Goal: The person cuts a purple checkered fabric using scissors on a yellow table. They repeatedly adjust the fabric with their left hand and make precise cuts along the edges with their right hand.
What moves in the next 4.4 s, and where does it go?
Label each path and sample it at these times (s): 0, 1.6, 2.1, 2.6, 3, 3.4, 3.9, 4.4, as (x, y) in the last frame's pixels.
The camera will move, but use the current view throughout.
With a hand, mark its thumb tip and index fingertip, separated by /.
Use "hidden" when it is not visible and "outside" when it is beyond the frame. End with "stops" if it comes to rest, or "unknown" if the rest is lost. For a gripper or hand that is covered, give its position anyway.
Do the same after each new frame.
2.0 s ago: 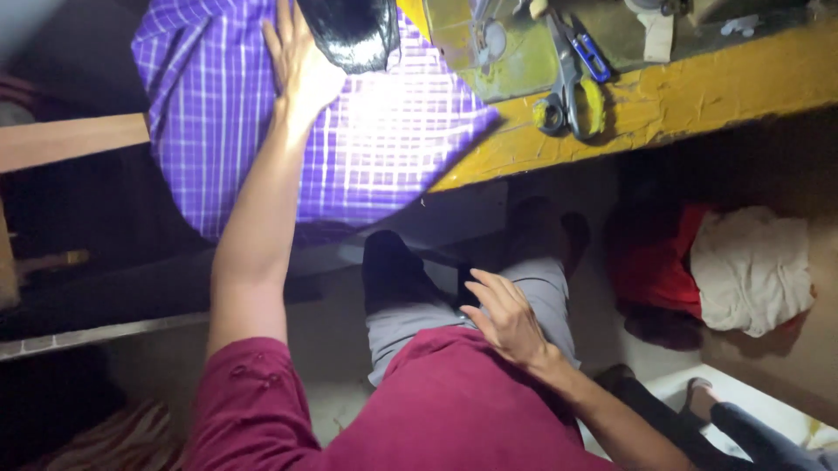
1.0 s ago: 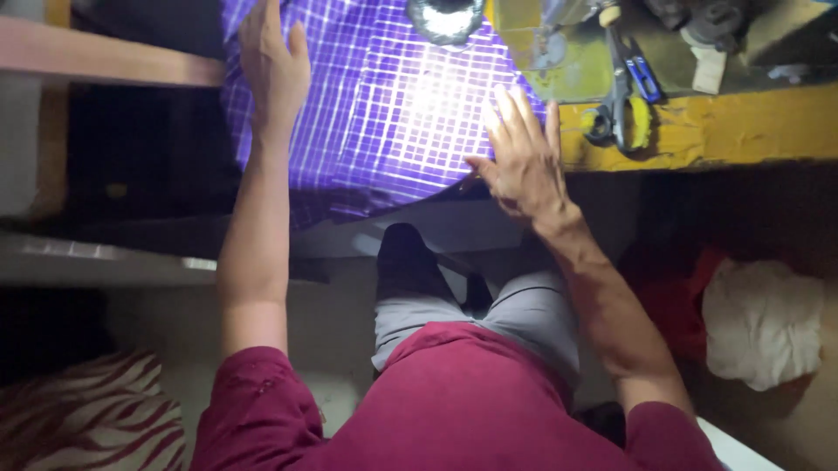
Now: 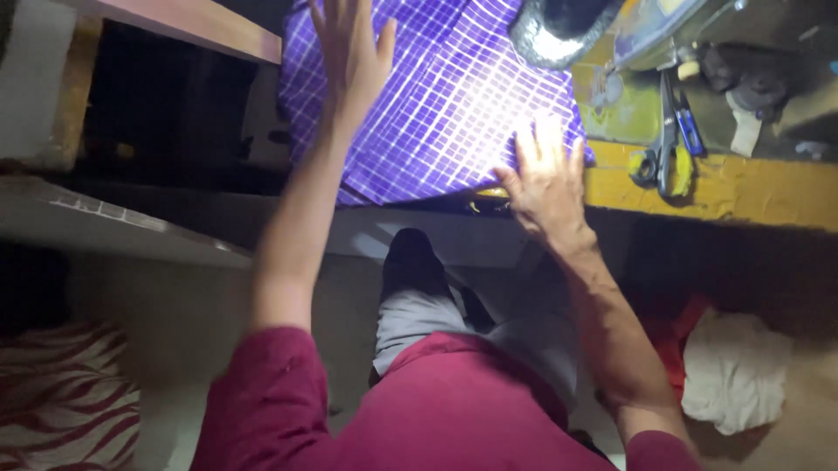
purple checkered fabric: (426, 98) (426, 74) (414, 119) (411, 121) (395, 140) (407, 135) (413, 134) (418, 128)

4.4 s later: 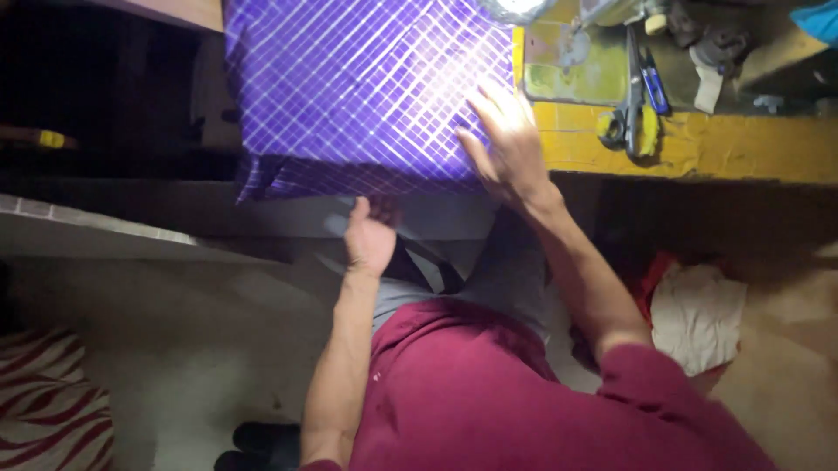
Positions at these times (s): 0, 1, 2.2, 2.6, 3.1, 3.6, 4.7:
purple checkered fabric: (373, 94) (395, 128) (393, 138) (391, 139) (389, 137) (388, 131) (386, 126)
yellow-handled scissors: (634, 105) (649, 132) (524, 272) (517, 274) (513, 270) (511, 267) (507, 257)
left hand: (363, 199)/(371, 196) (484, 199)/(482, 193) (509, 210)/(502, 220) (506, 214)/(499, 223) (508, 214)/(501, 222) (505, 218)/(498, 227) (507, 222)/(500, 232)
right hand: (458, 131)/(470, 95) (649, 165)/(658, 135) (522, 300)/(514, 258) (514, 302)/(511, 262) (503, 293)/(507, 258) (500, 293)/(506, 259) (497, 282)/(505, 251)

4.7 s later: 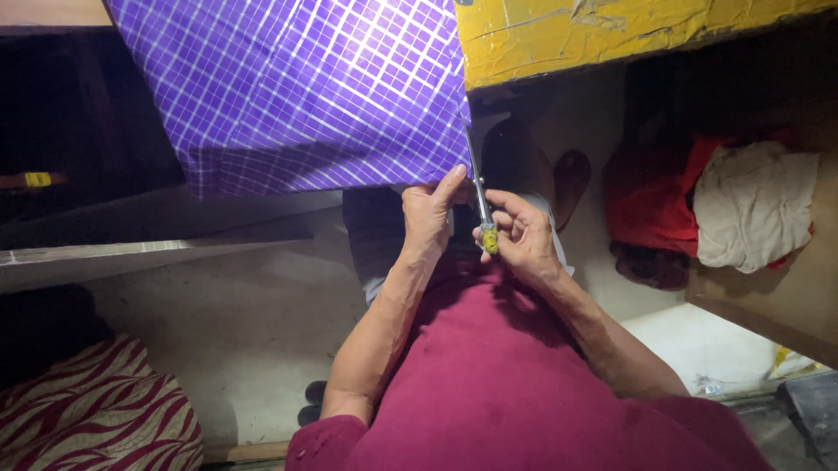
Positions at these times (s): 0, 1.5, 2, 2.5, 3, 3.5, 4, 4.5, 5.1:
yellow-handled scissors: (482, 203) (475, 171) (470, 160) (472, 142) (465, 125) (470, 121) (469, 113) (468, 101) (468, 94)
left hand: (471, 165)/(468, 178) (461, 178)/(461, 189) (463, 181)/(462, 187) (461, 182)/(461, 189) (462, 182)/(461, 190) (467, 203)/(466, 208) (471, 213)/(468, 219) (467, 223)/(465, 232) (466, 232)/(464, 243)
right hand: (475, 233)/(480, 196) (467, 202)/(473, 167) (467, 195)/(468, 162) (464, 178)/(467, 150) (458, 157)/(459, 132) (460, 153)/(463, 129) (456, 143)/(462, 120) (457, 130)/(462, 109) (462, 126)/(459, 109)

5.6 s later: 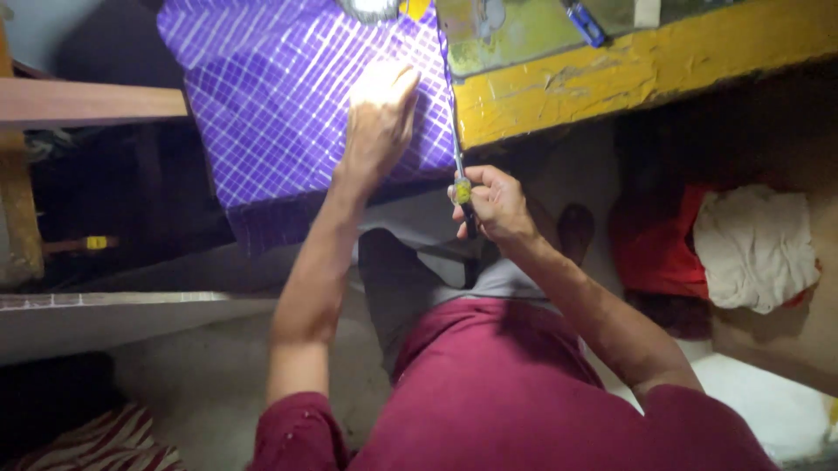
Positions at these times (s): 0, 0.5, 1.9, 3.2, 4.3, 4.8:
purple checkered fabric: (314, 115) (307, 118) (300, 121) stops
yellow-handled scissors: (460, 162) (458, 153) (455, 155) (453, 150) (447, 139) (446, 138)
left hand: (417, 85)/(416, 79) (426, 75)/(423, 35) (434, 98)/(425, 56) (433, 106)/(427, 65) (435, 125)/(430, 79) (435, 132)/(431, 88)
right hand: (451, 191)/(455, 180) (453, 184)/(454, 174) (448, 184)/(452, 174) (442, 177)/(449, 167) (439, 165)/(444, 156) (434, 162)/(440, 156)

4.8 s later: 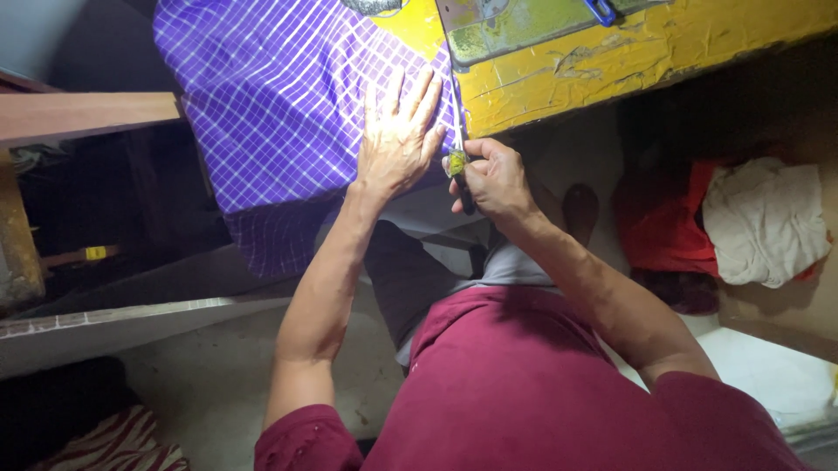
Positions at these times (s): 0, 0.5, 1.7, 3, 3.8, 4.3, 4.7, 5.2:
purple checkered fabric: (299, 123) (299, 124) (331, 118) hidden (324, 139) stops
yellow-handled scissors: (458, 133) (458, 128) (528, 230) (620, 218) (505, 231) (496, 220) (491, 209) (489, 208)
left hand: (445, 127)/(439, 79) (447, 132)/(441, 84) (368, 22)/(369, 26) unknown
right hand: (447, 159)/(451, 151) (445, 150)/(447, 148) (531, 265)/(522, 229) (638, 248)/(612, 221) (512, 262)/(496, 237) (498, 247)/(484, 223) (493, 235)/(481, 211) (489, 229)/(477, 204)

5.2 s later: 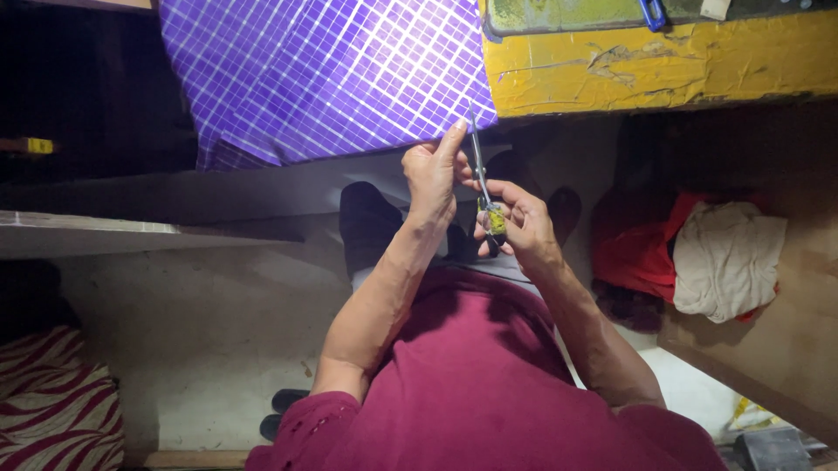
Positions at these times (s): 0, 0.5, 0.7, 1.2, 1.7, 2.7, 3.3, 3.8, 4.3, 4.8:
purple checkered fabric: (327, 76) (328, 78) (326, 77) (328, 73) (330, 76) (334, 69) (331, 61) (332, 59) stops
yellow-handled scissors: (486, 194) (486, 195) (484, 195) (485, 185) (487, 175) (482, 162) (479, 149) (478, 130) (477, 114) (476, 96)
left hand: (466, 121)/(467, 156) (466, 124)/(465, 160) (466, 126)/(465, 161) (469, 130)/(464, 163) (471, 138)/(465, 166) (470, 156)/(465, 179) (476, 163)/(470, 184) (473, 166)/(470, 187) (473, 168)/(468, 190) (475, 170)/(464, 195)
right hand: (481, 215)/(474, 187) (480, 217)/(474, 188) (477, 220)/(474, 191) (478, 206)/(476, 182) (479, 197)/(484, 163) (473, 182)/(485, 155) (467, 167)/(482, 145) (466, 154)/(480, 131) (466, 135)/(480, 116) (469, 114)/(479, 103)

